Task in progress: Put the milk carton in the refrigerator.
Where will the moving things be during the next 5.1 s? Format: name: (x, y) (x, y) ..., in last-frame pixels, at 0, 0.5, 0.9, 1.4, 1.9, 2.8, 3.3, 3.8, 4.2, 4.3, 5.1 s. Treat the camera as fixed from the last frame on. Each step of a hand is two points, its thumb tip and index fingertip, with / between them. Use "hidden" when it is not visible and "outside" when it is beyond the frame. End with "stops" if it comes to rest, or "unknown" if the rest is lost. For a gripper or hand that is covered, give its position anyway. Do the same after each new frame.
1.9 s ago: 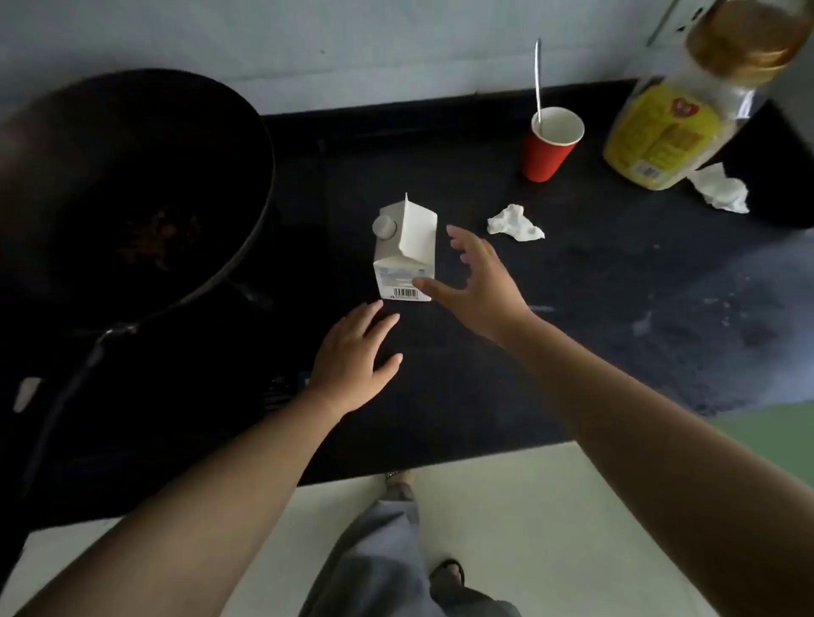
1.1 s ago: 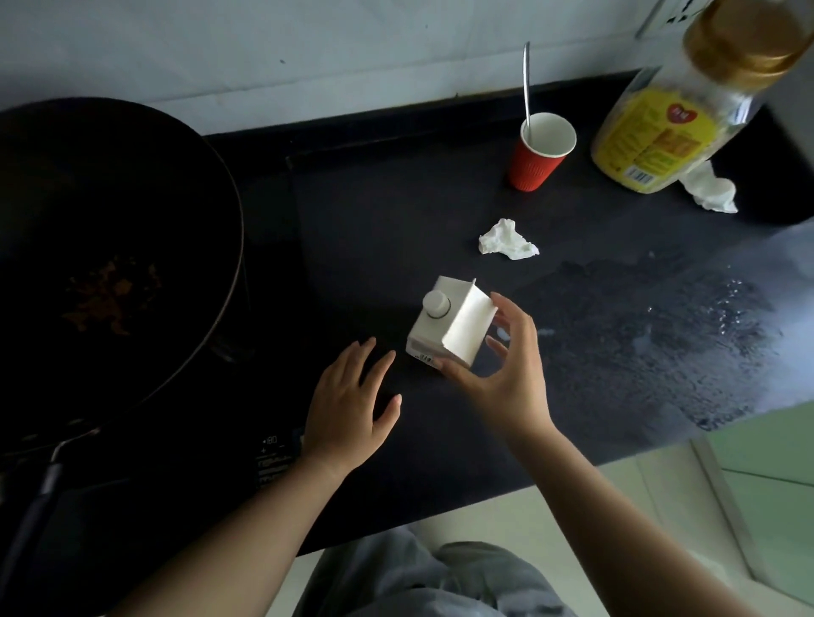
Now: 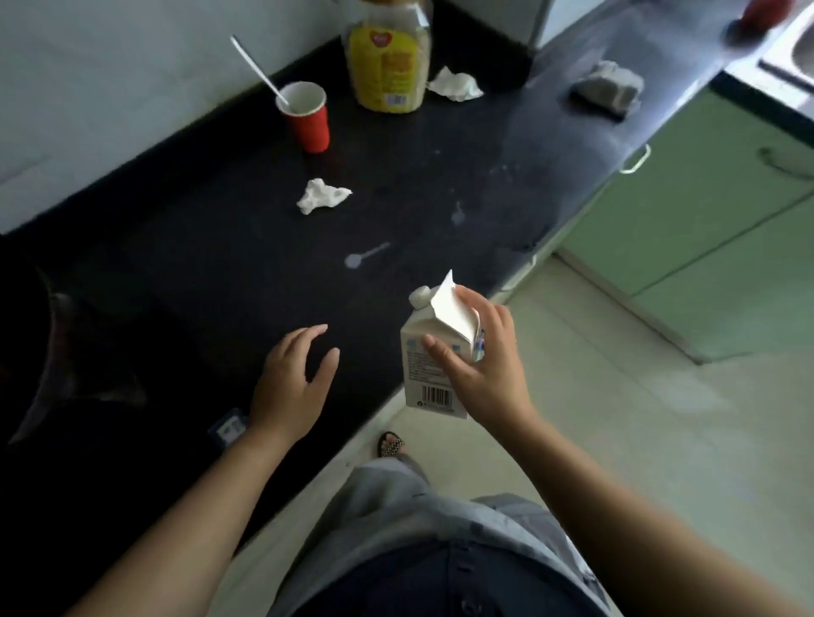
white milk carton: (440, 349) outside outside outside hidden hidden hidden hidden hidden hidden hidden
left hand: (336, 347)/(328, 328) (655, 612)/(657, 596) outside outside unknown
right hand: (425, 339)/(453, 286) outside outside unknown

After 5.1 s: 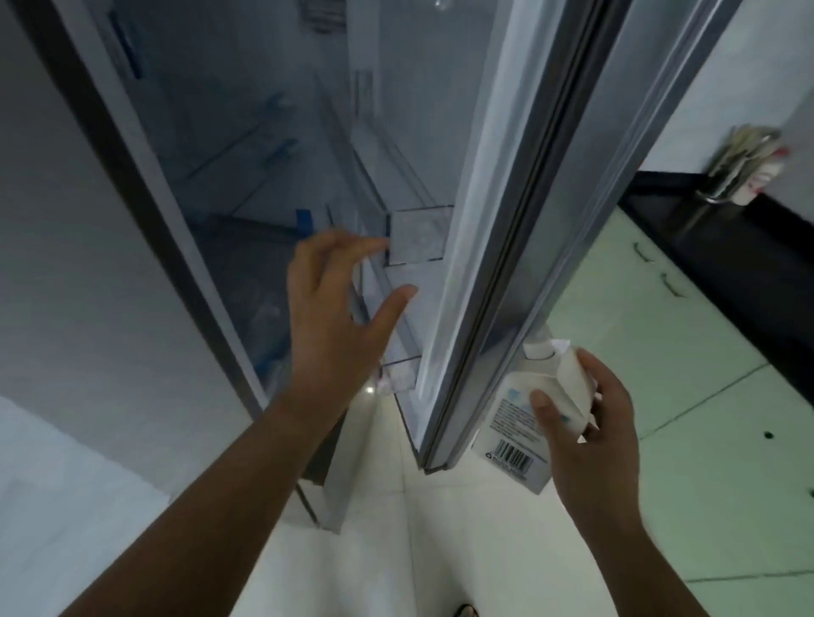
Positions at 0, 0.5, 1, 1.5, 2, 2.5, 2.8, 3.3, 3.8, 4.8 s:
white milk carton: (534, 415) (629, 407) (674, 306) (597, 207) (400, 121) (237, 63) (206, 41) (193, 54) (186, 54) (193, 59)
gray refrigerator door: (521, 204) (607, 145) (656, 98) (602, 60) (503, 36) stops
left hand: (408, 286)/(379, 245) (557, 214)/(556, 195) (569, 161)/(563, 140) (541, 146)/(543, 118) (311, 132)/(289, 113) (203, 144)/(156, 132) (177, 150)/(141, 168) (171, 156)/(142, 168) (177, 158)/(151, 170) (425, 93)/(405, 83)
right hand: (539, 404)/(574, 354) (626, 403)/(659, 360) (673, 299)/(684, 266) (594, 199)/(610, 173) (396, 112)/(396, 76) (223, 46)/(214, 7) (183, 25)/outside (189, 67)/(182, 8) (184, 77)/(192, 33) (476, 81)/(477, 65)

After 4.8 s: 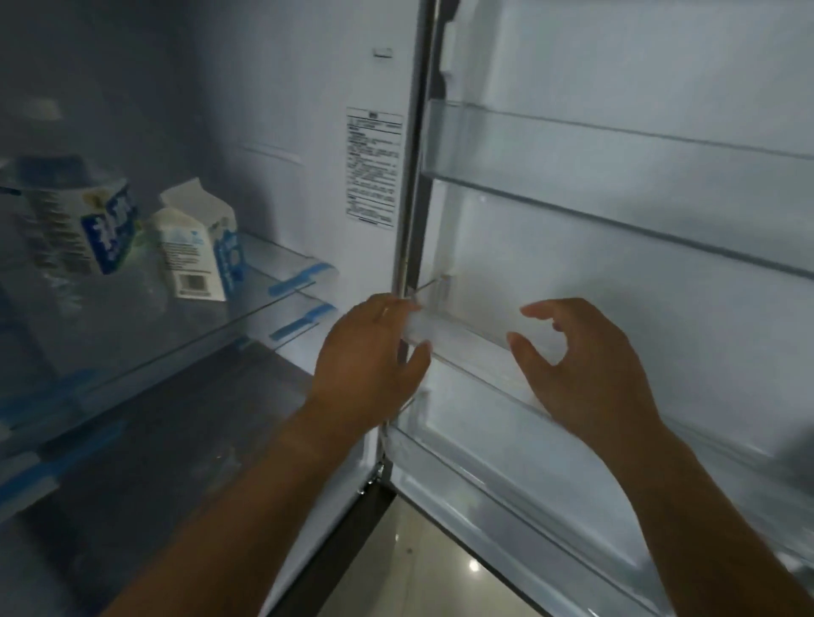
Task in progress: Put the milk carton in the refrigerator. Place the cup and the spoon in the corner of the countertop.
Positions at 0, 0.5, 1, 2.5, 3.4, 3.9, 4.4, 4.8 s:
gray refrigerator door: (610, 274) (716, 339) (757, 365) outside (214, 386) (107, 315) (125, 593) (125, 593)
left hand: (428, 340)/(417, 311) (579, 409)/(555, 365) (636, 455)/(596, 400) outside outside outside outside unknown
right hand: (510, 336)/(520, 312) (691, 450)/(694, 446) (772, 525)/(756, 472) outside outside/(27, 579) outside outside unknown

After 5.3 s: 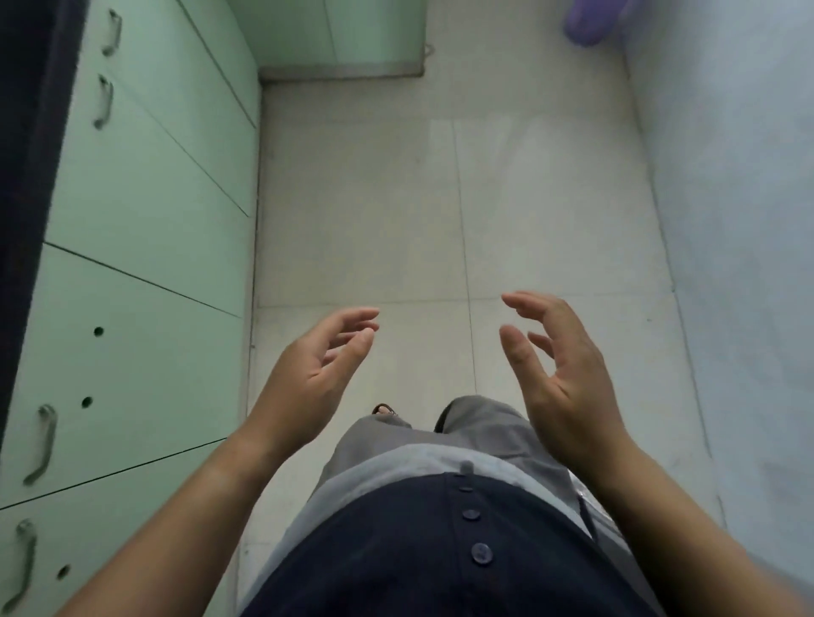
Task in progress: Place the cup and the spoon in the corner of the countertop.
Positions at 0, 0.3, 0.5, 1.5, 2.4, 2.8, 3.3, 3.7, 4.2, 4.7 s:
oat jar with gold lid and yellow label: hidden hidden outside outside outside outside outside outside outside (55, 42)
left hand: (367, 334)/(384, 312) (334, 193)/(345, 187) (303, 78)/(311, 81) outside outside outside outside outside outside outside
right hand: (511, 328)/(500, 298) (437, 154)/(425, 148) (404, 5)/(392, 15) outside outside outside outside outside outside outside

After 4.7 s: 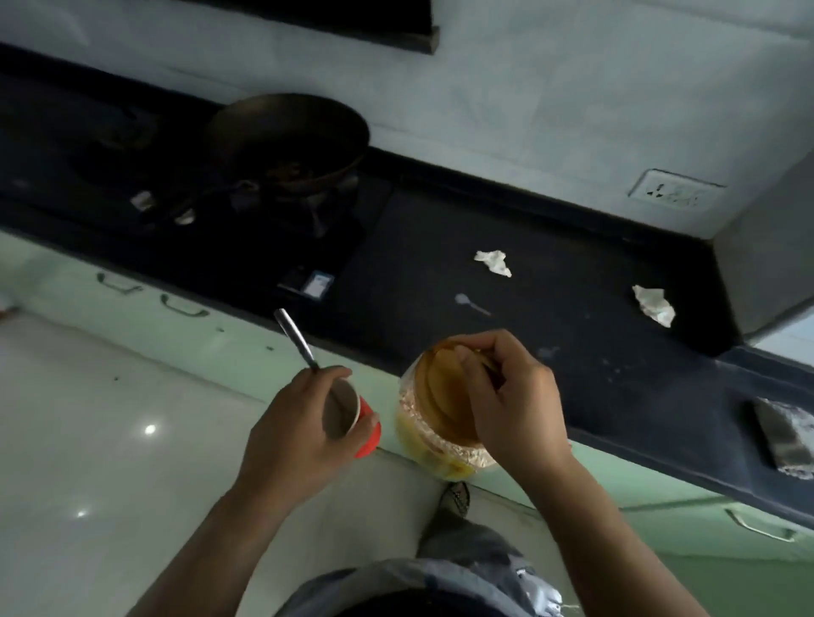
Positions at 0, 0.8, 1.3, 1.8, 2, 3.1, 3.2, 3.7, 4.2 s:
red paper cup: (354, 417) outside outside outside outside outside outside outside outside
metal spoon: (299, 342) outside outside outside outside outside outside outside outside
oat jar with gold lid and yellow label: (445, 413) (92, 452) outside outside outside outside outside outside outside
left hand: (379, 421)/(356, 367) outside outside outside outside outside outside outside outside
right hand: (464, 352)/(450, 343) (3, 423)/(4, 411) outside outside outside outside outside outside outside

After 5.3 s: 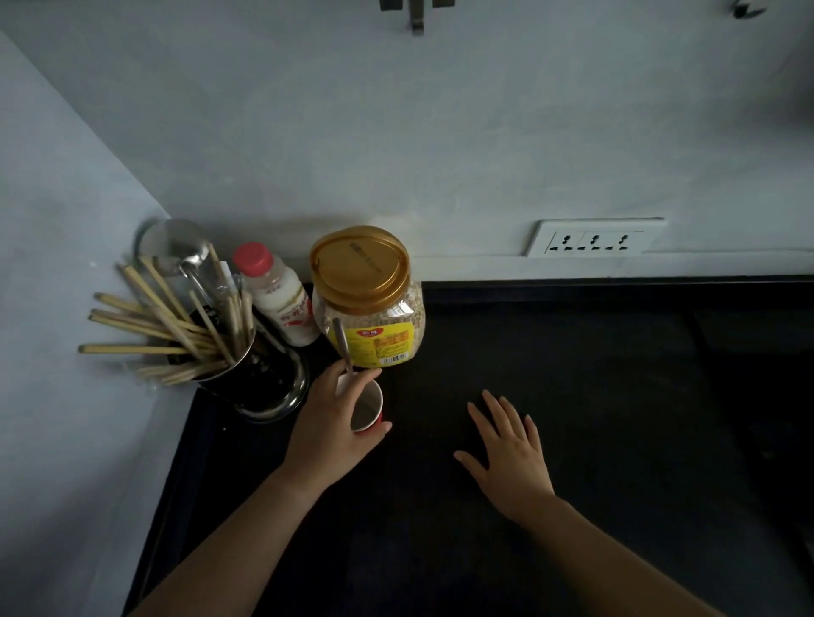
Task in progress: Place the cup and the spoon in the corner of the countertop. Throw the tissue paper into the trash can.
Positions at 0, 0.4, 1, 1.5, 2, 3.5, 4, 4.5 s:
metal spoon: (343, 350) (346, 362) (338, 356) (337, 366) (195, 297) hidden hidden hidden
left hand: (391, 426)/(379, 370) (342, 451)/(309, 394) (327, 480)/(313, 437) (321, 483)/(311, 433) (282, 494)/(264, 442) (284, 475)/(265, 431) outside/(376, 565) outside
right hand: (456, 446)/(472, 395) (407, 413)/(428, 365) (336, 362)/(343, 352) (333, 366)/(337, 364) (212, 311)/(203, 303) (267, 391)/(281, 357) outside/(474, 586) unknown

